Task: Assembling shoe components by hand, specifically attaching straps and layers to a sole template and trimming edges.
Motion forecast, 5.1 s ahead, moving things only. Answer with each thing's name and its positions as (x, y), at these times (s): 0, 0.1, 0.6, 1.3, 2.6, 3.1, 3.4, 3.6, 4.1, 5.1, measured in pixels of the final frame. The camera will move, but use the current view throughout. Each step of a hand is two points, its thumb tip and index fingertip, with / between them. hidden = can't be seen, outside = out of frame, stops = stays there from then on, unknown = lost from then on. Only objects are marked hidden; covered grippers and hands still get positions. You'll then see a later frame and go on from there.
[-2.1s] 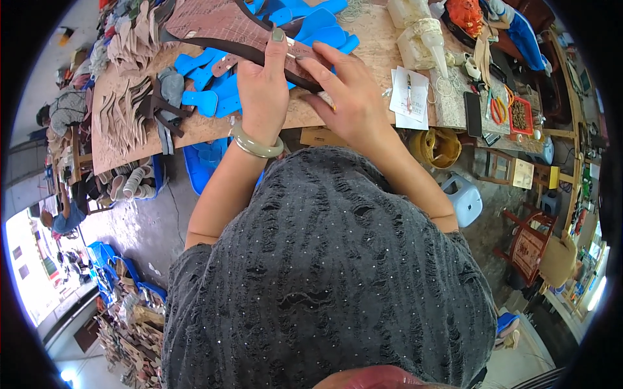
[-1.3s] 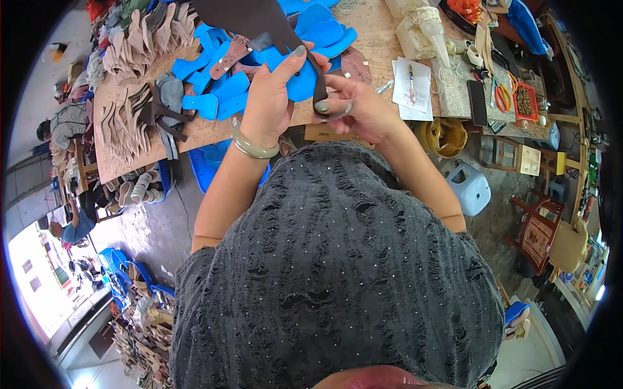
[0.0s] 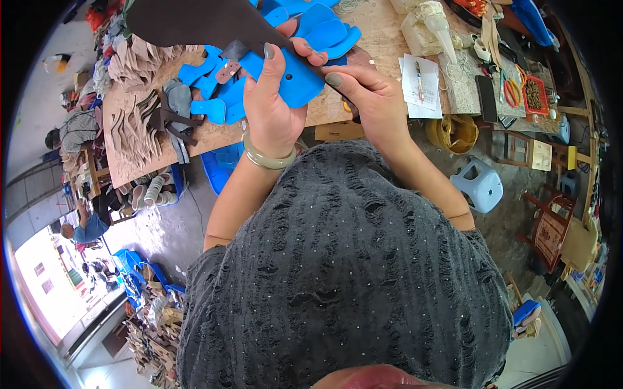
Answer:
brown fabric-covered insole with blue heel and edge strip: (241, 39) (237, 40) (271, 74) (292, 92) (315, 84) (314, 89) (314, 92) (315, 93) (315, 92) (317, 107)
left hand: (268, 47)/(289, 27) (265, 50)/(286, 28) (342, 109)/(340, 82) (342, 72)/(343, 56) (300, 14)/(321, 23) (323, 33)/(319, 29) (310, 39)/(312, 32) (311, 41)/(315, 37) (302, 37)/(312, 36) (298, 52)/(308, 53)
right hand: (333, 80)/(324, 71) (330, 81)/(321, 74) (343, 64)/(339, 59) (377, 25)/(368, 23) (330, 49)/(324, 43) (320, 55)/(314, 44) (326, 63)/(320, 58) (327, 65)/(321, 61) (338, 65)/(333, 58) (329, 73)/(317, 70)

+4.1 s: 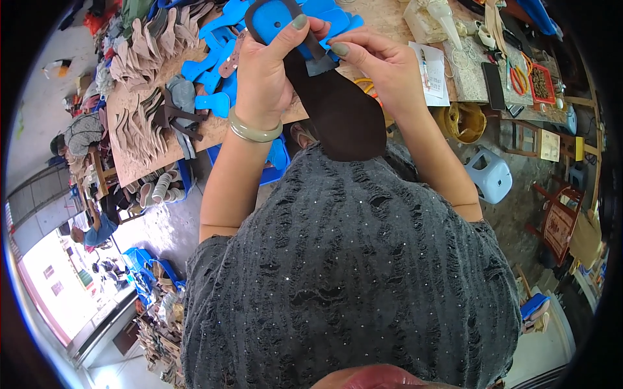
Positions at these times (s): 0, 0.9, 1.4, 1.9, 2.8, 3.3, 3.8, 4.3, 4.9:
brown fabric-covered insole with blue heel and edge strip: (317, 78) (320, 92) (307, 90) (317, 87) (322, 91) (330, 93) (332, 91) (331, 87) (319, 94)
left hand: (301, 22)/(312, 21) (297, 36)/(307, 37) (288, 32)/(295, 28) (300, 29)/(308, 26) (312, 30)/(321, 29) (327, 33)/(332, 30) (334, 29)/(333, 21) (334, 26)/(337, 26) (312, 34)/(313, 30)
right hand: (340, 50)/(334, 43) (331, 57)/(319, 55) (324, 65)/(320, 58) (346, 77)/(348, 66) (355, 91)/(356, 87) (343, 66)/(338, 59) (334, 60)/(337, 58) (337, 56)/(332, 66) (332, 76)/(326, 63)

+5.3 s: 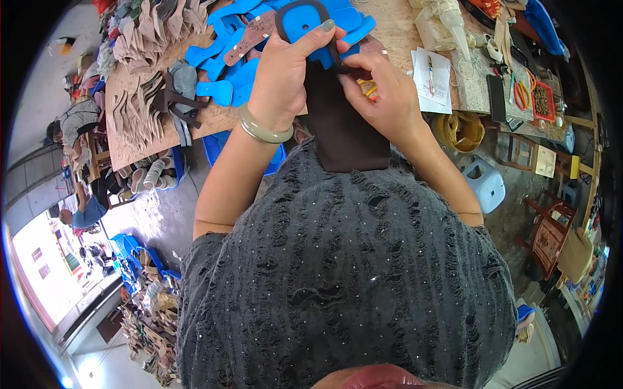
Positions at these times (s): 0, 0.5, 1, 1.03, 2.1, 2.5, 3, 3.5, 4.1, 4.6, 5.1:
brown fabric-covered insole with blue heel and edge strip: (329, 86) (340, 76) (336, 70) (335, 70) (339, 75) (337, 78) (336, 75) (335, 64) (327, 56) (345, 58) (326, 14)
left hand: (329, 26)/(330, 25) (344, 21)/(343, 13) (337, 19)/(339, 11) (336, 19)/(338, 11) (343, 26)/(348, 15) (335, 27)/(346, 19) outside/(343, 10) outside/(343, 7) (324, 10)/outside (315, 7)/(339, 4) (321, 28)/(329, 2)
right hand: (341, 82)/(349, 58) (362, 50)/(364, 41) (352, 40)/(359, 22) (350, 42)/(358, 23) (362, 34)/(359, 20) (356, 40)/(346, 30) (351, 48)/(333, 44) (342, 37)/(333, 37) (352, 24)/(345, 11) (351, 24)/(340, 13) (345, 38)/(339, 24)

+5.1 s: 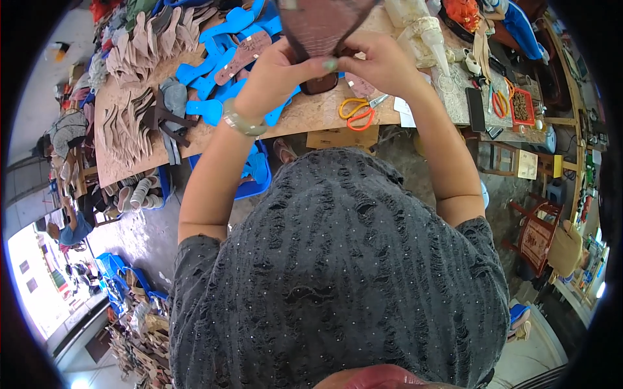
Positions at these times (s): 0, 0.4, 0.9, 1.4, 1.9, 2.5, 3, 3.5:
brown fabric-covered insole with blue heel and edge strip: (319, 41) (288, 33) (292, 30) (296, 33) (305, 39) (316, 56) (318, 63) (320, 60)
left hand: (316, 55)/(322, 29) (290, 30)/(307, 18) (305, 25)/(316, 19) (297, 21)/(313, 18) (303, 23)/(323, 18) (320, 47)/(338, 43) (323, 56)/(341, 50) (326, 58)/(345, 54)
right hand: (336, 63)/(330, 50) (332, 63)/(329, 44) (332, 50)/(333, 41) (330, 81)/(328, 60) (346, 38)/(321, 43) (328, 80)/(316, 79) (350, 64)/(324, 65) (332, 67)/(327, 64)

